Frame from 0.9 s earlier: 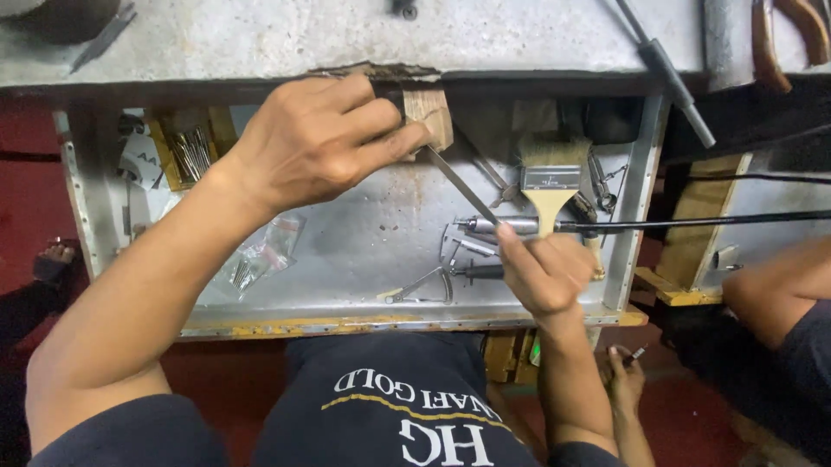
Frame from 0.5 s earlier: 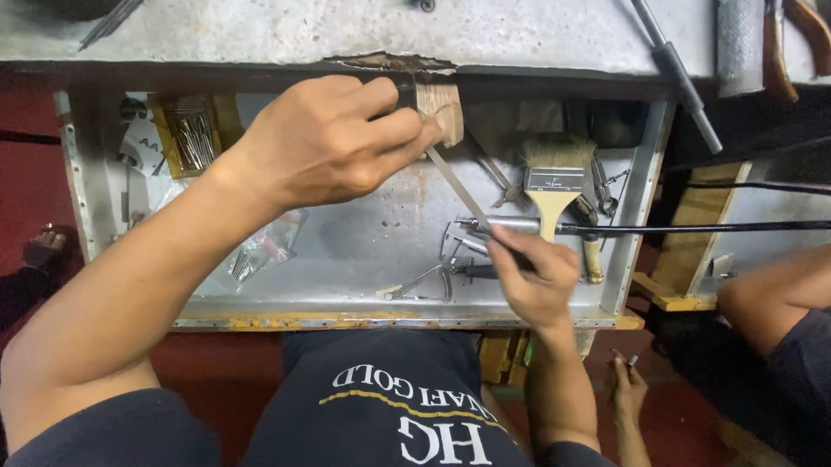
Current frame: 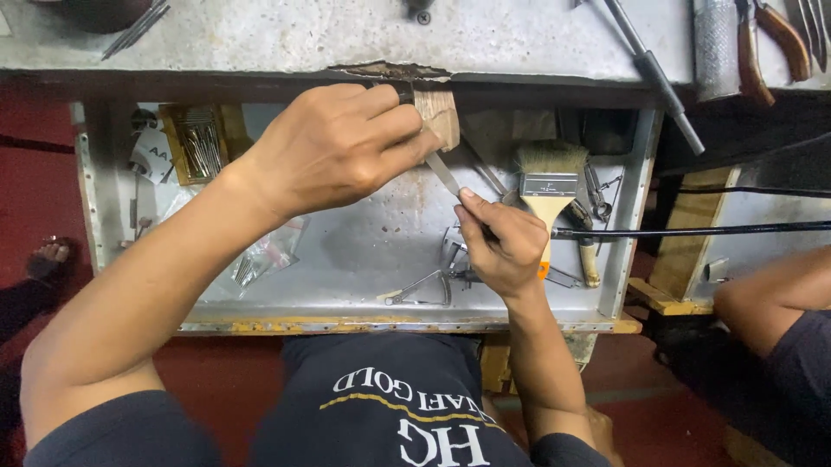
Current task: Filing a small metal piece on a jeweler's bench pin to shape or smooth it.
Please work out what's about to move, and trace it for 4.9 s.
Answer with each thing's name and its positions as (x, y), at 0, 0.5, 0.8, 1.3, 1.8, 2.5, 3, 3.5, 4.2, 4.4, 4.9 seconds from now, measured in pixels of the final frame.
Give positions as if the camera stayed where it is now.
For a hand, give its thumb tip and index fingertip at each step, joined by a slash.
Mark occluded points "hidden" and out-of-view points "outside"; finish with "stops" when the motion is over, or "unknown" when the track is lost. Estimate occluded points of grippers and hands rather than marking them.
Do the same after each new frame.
flat metal hand file: (445, 178) (446, 177) (459, 202) (446, 190) (462, 193) (453, 190) (445, 189) (447, 184) (443, 186) (452, 187) (447, 178)
left hand: (422, 119)/(408, 143) (420, 117)/(414, 140) (427, 123)/(424, 128) (426, 119)/(428, 125) (437, 129)/(410, 137) (440, 124)/(400, 141) (437, 125)/(402, 138) (433, 125)/(416, 132) (433, 123)/(403, 136) (425, 126)/(430, 129) (422, 126)/(439, 126)
right hand: (461, 207)/(466, 196) (465, 206)/(470, 194) (497, 259)/(501, 239) (476, 238)/(480, 219) (508, 239)/(497, 235) (486, 244)/(491, 226) (475, 241)/(475, 224) (475, 230)/(480, 212) (469, 238)/(470, 213) (483, 241)/(487, 221) (471, 216)/(471, 200)

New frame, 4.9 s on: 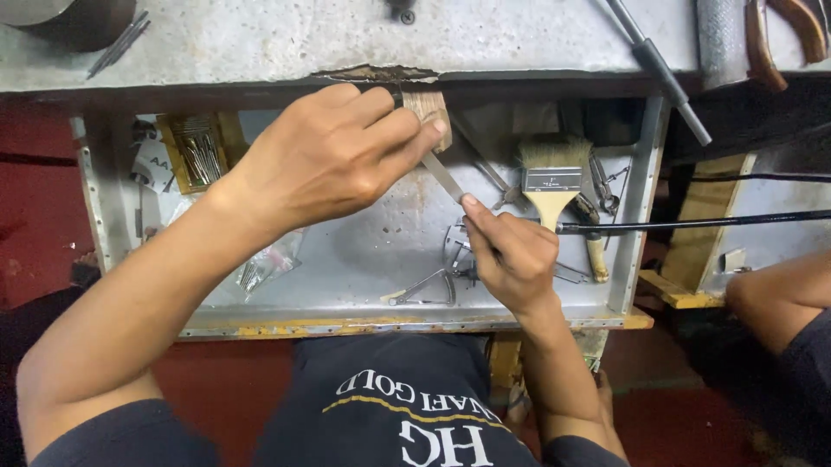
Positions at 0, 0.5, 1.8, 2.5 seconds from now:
left hand: (413, 129)/(431, 129) (414, 117)/(416, 126) (415, 119)/(414, 128) (412, 112)/(395, 138)
right hand: (470, 216)/(469, 201) (471, 222)/(469, 206) (465, 231)/(469, 209) (493, 255)/(494, 229)

